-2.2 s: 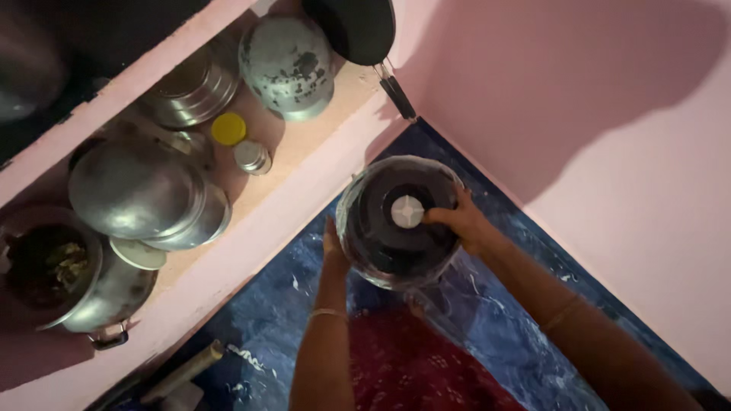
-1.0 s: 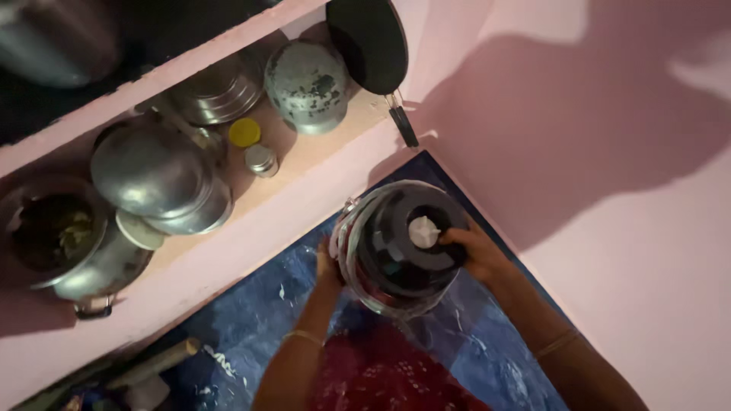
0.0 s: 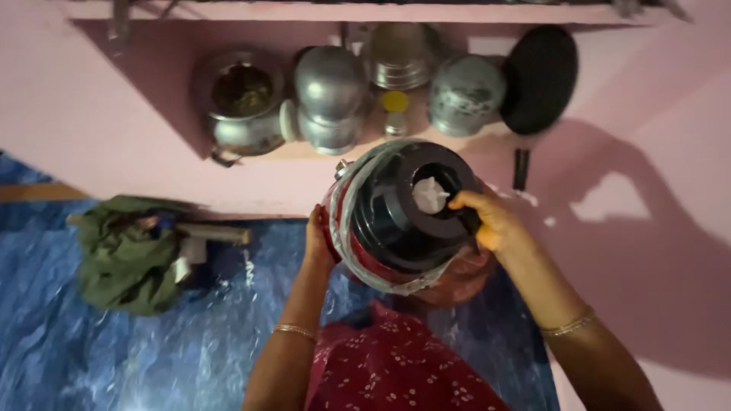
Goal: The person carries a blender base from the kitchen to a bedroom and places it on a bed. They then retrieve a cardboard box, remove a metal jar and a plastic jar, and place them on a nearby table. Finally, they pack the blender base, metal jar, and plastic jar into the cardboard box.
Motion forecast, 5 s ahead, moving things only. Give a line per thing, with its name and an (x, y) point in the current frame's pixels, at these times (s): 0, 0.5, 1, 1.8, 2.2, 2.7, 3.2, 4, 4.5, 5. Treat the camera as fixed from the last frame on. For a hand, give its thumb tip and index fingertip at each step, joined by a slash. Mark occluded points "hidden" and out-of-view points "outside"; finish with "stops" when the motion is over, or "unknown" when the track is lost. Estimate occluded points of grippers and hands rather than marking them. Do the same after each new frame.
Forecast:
black and red blender base: (402, 217) (318, 229) (229, 255) (98, 324) (39, 333) outside outside outside outside outside
left hand: (318, 206)/(335, 200) (234, 233)/(257, 217) (149, 273)/(173, 254) (37, 384)/(66, 352) outside/(11, 383) outside outside outside outside outside
right hand: (456, 201)/(451, 178) (362, 208)/(357, 191) (259, 229)/(252, 204) (76, 290)/(65, 276) outside outside outside outside outside outside

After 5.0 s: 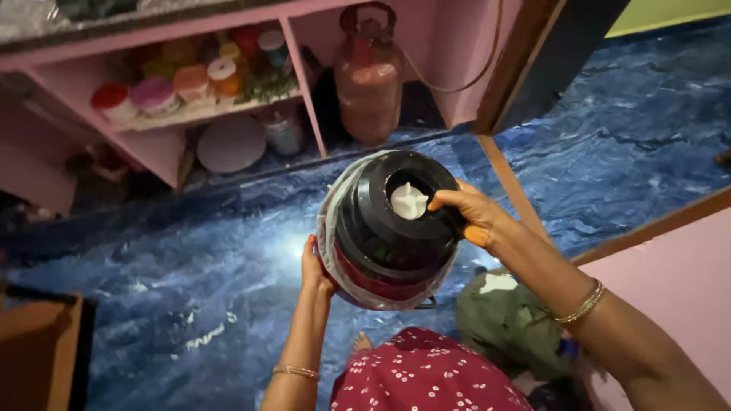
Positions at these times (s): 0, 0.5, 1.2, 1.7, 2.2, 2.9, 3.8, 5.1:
black and red blender base: (391, 229) (381, 194) (439, 122) (473, 87) (494, 56) (542, 52) (617, 27) outside
left hand: (312, 236)/(335, 230) (316, 196)/(339, 194) (373, 128)/(388, 128) (417, 88)/(434, 89) (449, 53)/(465, 59) (498, 47)/(506, 54) (560, 29)/(569, 34) outside
right hand: (433, 204)/(424, 184) (415, 167)/(414, 148) (482, 85)/(481, 69) (516, 53)/(517, 44) (533, 24)/(540, 20) (589, 12)/(598, 9) outside outside

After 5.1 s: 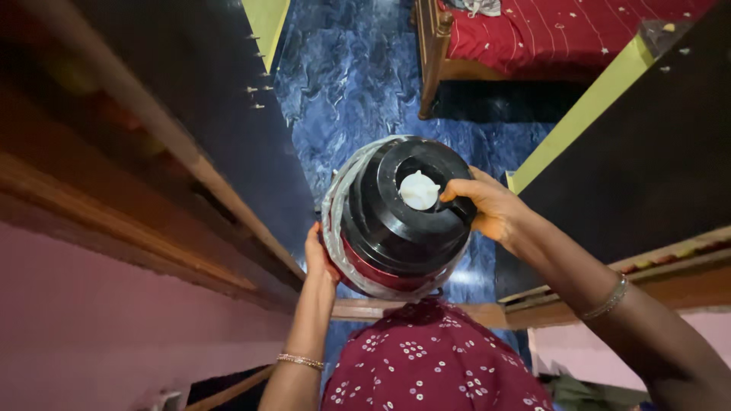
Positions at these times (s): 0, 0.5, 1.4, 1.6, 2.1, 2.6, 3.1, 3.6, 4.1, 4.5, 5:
black and red blender base: (397, 217) (405, 169) (442, 99) (441, 74) (450, 57) (485, 35) (510, 28) outside (532, 1) outside (565, 3)
left hand: (317, 221)/(334, 220) (336, 171)/(351, 167) (378, 97)/(390, 98) (381, 66)/(392, 67) (398, 40)/(411, 42) (438, 16)/(449, 18) (463, 11)/(473, 15) outside outside outside outside
right hand: (448, 194)/(437, 172) (455, 118)/(443, 105) (487, 28)/(480, 22) (481, 1)/outside outside outside outside outside outside outside outside

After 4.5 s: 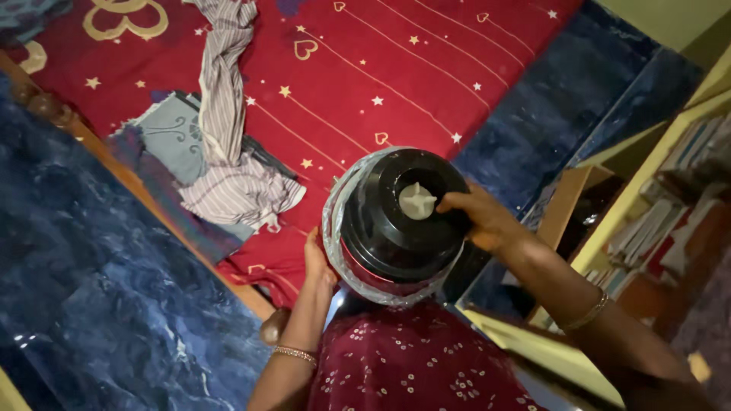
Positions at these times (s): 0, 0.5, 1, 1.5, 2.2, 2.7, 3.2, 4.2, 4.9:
black and red blender base: (395, 226) (401, 189) (388, 158) (373, 148) (354, 141) (347, 132) stops
open cardboard box: (577, 212) (577, 212) (577, 212) (577, 212) (577, 212) (577, 212) (577, 212) (560, 232) (543, 221)
left hand: (318, 228)/(336, 219) (332, 190)/(350, 183) (329, 148)/(342, 143) (326, 134)/(338, 130) (330, 114)/(333, 115) (349, 164)/(355, 162) (415, 186)/(416, 191) (438, 180)/(436, 178) (508, 217)/(502, 202)
right hand: (444, 206)/(433, 183) (443, 133)/(430, 118) (414, 90)/(409, 78) (398, 87)/(400, 75) (373, 107)/(395, 93) (434, 123)/(434, 126) (516, 238)/(517, 241) (524, 264)/(535, 265) (469, 235)/(476, 237)

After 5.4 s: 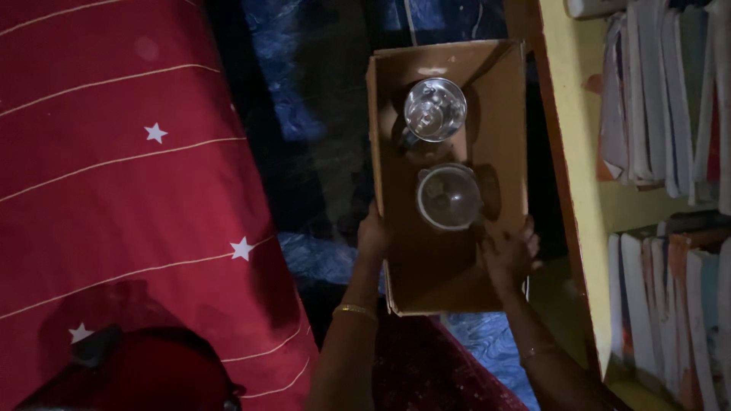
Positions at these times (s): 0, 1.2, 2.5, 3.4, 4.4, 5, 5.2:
open cardboard box: (451, 178) (390, 183) outside outside outside stops
steel blender jar: (434, 111) (434, 111) (434, 111) (434, 111) (434, 111) outside outside
clear plastic blender jar: (449, 196) (449, 196) (449, 196) (449, 196) (103, 161) (174, 96) (193, 81)
left hand: (387, 223)/(372, 200) (320, 277)/(285, 244) outside outside outside outside (9, 226)/outside
right hand: (488, 239)/(531, 223) (527, 216)/(540, 203) outside outside outside outside outside/(2, 4)

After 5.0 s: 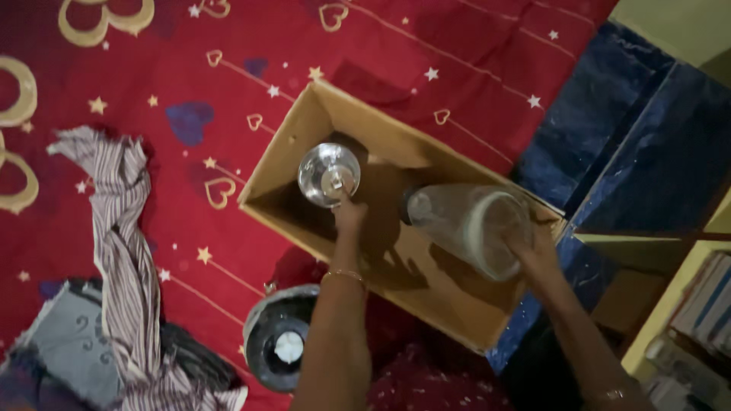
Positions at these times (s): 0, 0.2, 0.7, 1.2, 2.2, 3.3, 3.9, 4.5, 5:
steel blender jar: (329, 175) (329, 174) (346, 174) (373, 174) outside outside outside hidden hidden
clear plastic blender jar: (471, 226) (482, 229) (491, 223) (523, 218) outside outside outside hidden hidden
left hand: (365, 206)/(335, 184) (363, 206)/(342, 192) (349, 182)/(342, 175) (354, 194)/(351, 181) outside outside outside outside (241, 346)/(233, 327)
right hand: (509, 237)/(508, 226) (527, 249)/(519, 239) (547, 254)/(537, 246) (590, 294)/(575, 286) outside outside outside outside outside/(489, 388)

